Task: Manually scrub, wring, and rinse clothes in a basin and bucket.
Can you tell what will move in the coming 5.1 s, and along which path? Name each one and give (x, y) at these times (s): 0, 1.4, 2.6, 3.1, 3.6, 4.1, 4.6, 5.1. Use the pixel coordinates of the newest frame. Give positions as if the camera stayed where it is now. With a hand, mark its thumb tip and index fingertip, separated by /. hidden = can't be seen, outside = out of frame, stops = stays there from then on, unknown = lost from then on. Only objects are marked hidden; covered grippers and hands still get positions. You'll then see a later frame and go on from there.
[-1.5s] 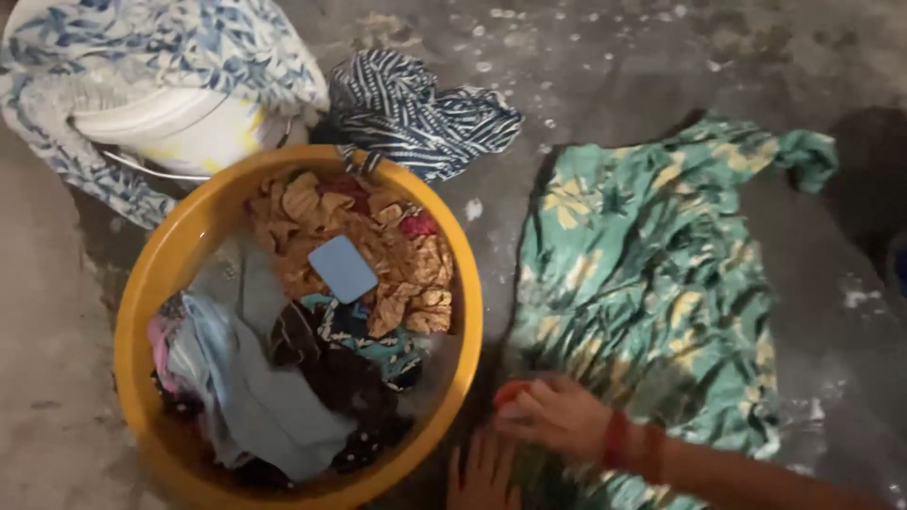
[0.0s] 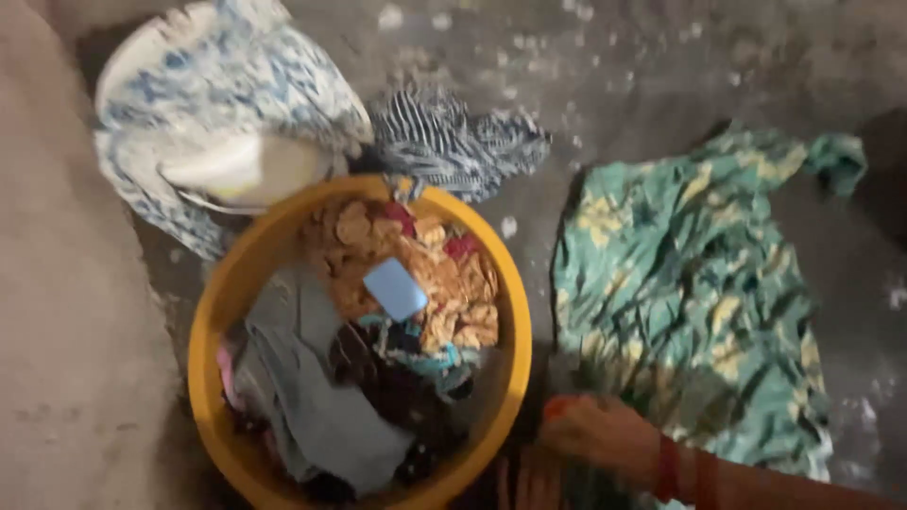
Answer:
orange and white scrub brush: (564, 412) (585, 234) (585, 234) (549, 201) (578, 375) (574, 346) (590, 273) (594, 238)
left hand: (560, 478)/(552, 452) (561, 494)/(552, 445) (499, 365)/(500, 365) (544, 325)/(554, 316) (562, 487)/(551, 441) stops
right hand: (568, 405)/(559, 386) (581, 369)/(557, 345) (510, 249)/(494, 207) (552, 229)/(525, 206) (589, 368)/(571, 354) (591, 363)/(560, 349) (595, 300)/(576, 280) (587, 266)/(585, 249)

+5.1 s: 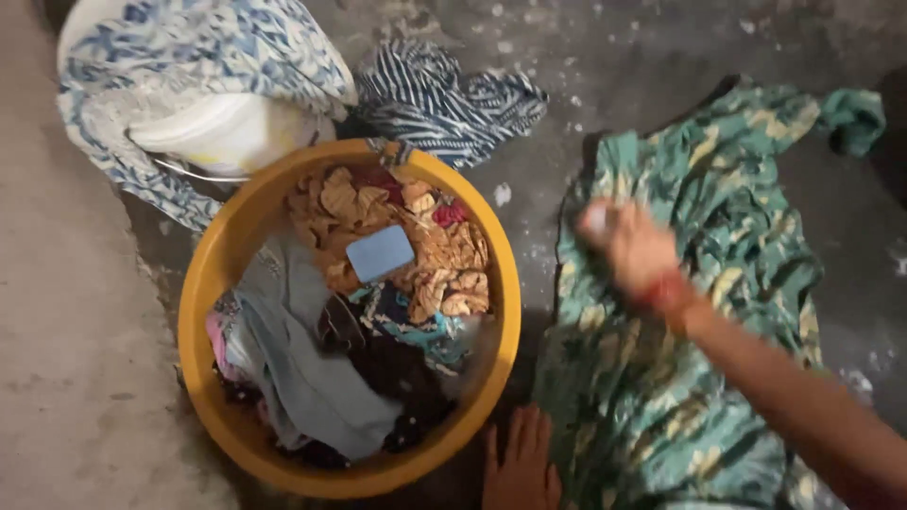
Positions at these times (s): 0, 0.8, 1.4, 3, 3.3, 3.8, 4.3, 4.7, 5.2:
green floral garment: (694, 297) (696, 312) (731, 313) (723, 388) (722, 391) (728, 384) (743, 380) (724, 379) (725, 350)
orange and white scrub brush: (602, 222) (585, 325) hidden (668, 245) (721, 254) (756, 276) (810, 265) (817, 261) (817, 261)
left hand: (555, 470)/(544, 421) (550, 468)/(537, 418) (606, 340)/(599, 302) unknown
right hand: (593, 252)/(591, 235) (594, 345)/(562, 330) (849, 383)/(861, 353) (635, 283)/(627, 259) (690, 270)/(682, 244) (720, 298)/(724, 263) (766, 287)/(771, 245) (775, 280)/(786, 245) (775, 274)/(787, 244)

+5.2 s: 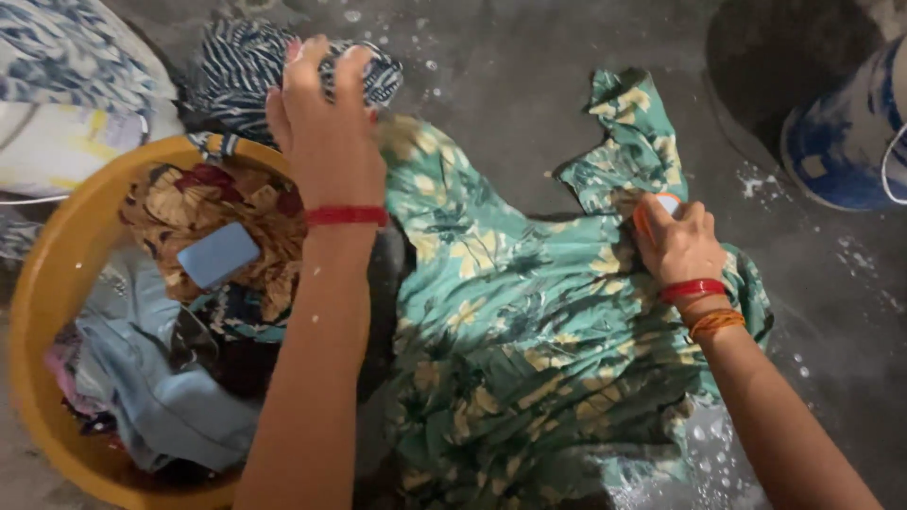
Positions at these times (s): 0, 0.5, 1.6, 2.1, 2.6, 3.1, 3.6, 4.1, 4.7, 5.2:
green floral garment: (553, 319) (572, 334) (576, 349) (548, 344) (559, 330) (573, 355) (562, 354) (559, 344) (557, 354) (552, 370)
orange and white scrub brush: (658, 214) (628, 212) (423, 367) (455, 239) (396, 227) (409, 239) (583, 189) (571, 173) (598, 169) (621, 194)
left hand: (381, 113)/(369, 92) (485, 379)/(470, 339) (466, 456)/(462, 435) (473, 422)/(458, 401) (465, 395)/(462, 362) (451, 414)/(451, 396) (404, 436)/(409, 409) (441, 376)/(443, 367) (422, 408)/(425, 403) (412, 441)/(406, 430)
right hand: (638, 229)/(644, 198) (615, 247)/(617, 207) (439, 348)/(419, 310) (479, 265)/(440, 245) (416, 265)/(411, 243) (427, 268)/(404, 250) (582, 224)/(553, 203) (570, 210)/(546, 190) (587, 193)/(563, 175) (615, 216)/(592, 194)

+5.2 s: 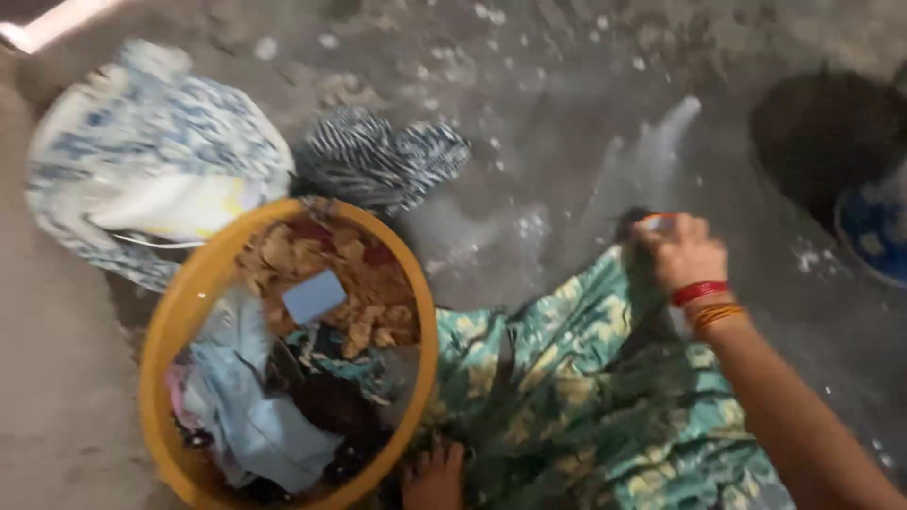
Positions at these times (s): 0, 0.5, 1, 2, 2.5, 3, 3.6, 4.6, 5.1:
green floral garment: (595, 397) (589, 369) (628, 400) (577, 399) (625, 282) (578, 330) (567, 310) (565, 314) (572, 340)
orange and white scrub brush: (658, 229) (730, 228) stops
left hand: (458, 462)/(452, 452) (544, 345)/(494, 307) (538, 296)/(553, 289) (523, 446)/(518, 430) (726, 290)/(716, 275) (503, 482)/(509, 475) (568, 236)/(533, 229) (520, 414)/(528, 407) (551, 364)/(541, 342)
right hand: (653, 250)/(630, 230) (608, 294)/(617, 256) (528, 493)/(552, 396) (533, 474)/(542, 423) (542, 348)/(582, 302) (699, 386)/(691, 372) (594, 201)/(609, 188) (631, 243)/(630, 224) (618, 251)/(624, 236)

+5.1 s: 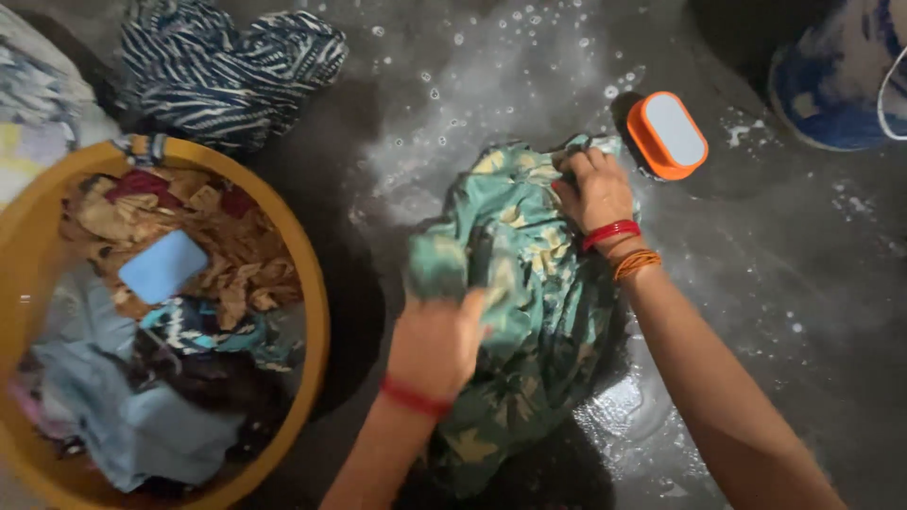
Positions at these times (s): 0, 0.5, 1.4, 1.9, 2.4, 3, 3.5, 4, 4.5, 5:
green floral garment: (510, 297) (509, 318) (478, 240) (497, 251) (501, 258) (482, 294) (467, 287) (485, 278) (520, 290) (487, 312)
orange and white scrub brush: (667, 135) (667, 135) (667, 135) (667, 135) (669, 119) (614, 202) (597, 214) (532, 268) (510, 320) (486, 310)
left hand: (487, 331)/(474, 307) (417, 318)/(418, 305) (490, 350)/(474, 293) (507, 344)/(503, 286) (460, 396)/(459, 354) (516, 463)/(540, 420) (500, 461)/(514, 422) (517, 464)/(511, 442) (533, 473)/(530, 452) (477, 407)/(477, 362)
right hand: (556, 186)/(562, 168) (560, 210)/(573, 195) (534, 323)/(551, 280) (594, 318)/(613, 288) (648, 143)/(683, 81) (612, 221)/(617, 188) (601, 248)/(585, 209) (550, 282)/(524, 266) (528, 340)/(495, 332) (498, 323)/(476, 307)

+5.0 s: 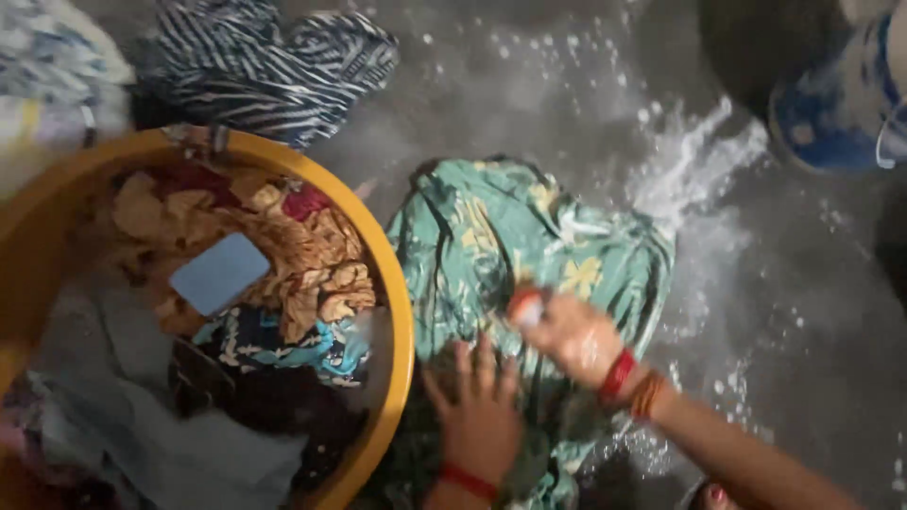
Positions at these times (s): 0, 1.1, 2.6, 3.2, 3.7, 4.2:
green floral garment: (524, 312) (563, 327) (572, 331) (546, 309) (562, 300) (559, 302)
orange and white scrub brush: (531, 309) (634, 261) (599, 216) (633, 244) (652, 187) (638, 197)
left hand: (523, 408)/(517, 363) (508, 420)/(491, 412) (468, 367)/(462, 341) (458, 219)/(469, 202) (508, 365)/(448, 303) (465, 411)/(405, 337)
right hand: (539, 321)/(517, 307) (625, 271)/(640, 244) (579, 238)/(579, 207) (610, 262)/(628, 224) (632, 183)/(638, 172) (605, 204)/(609, 185)

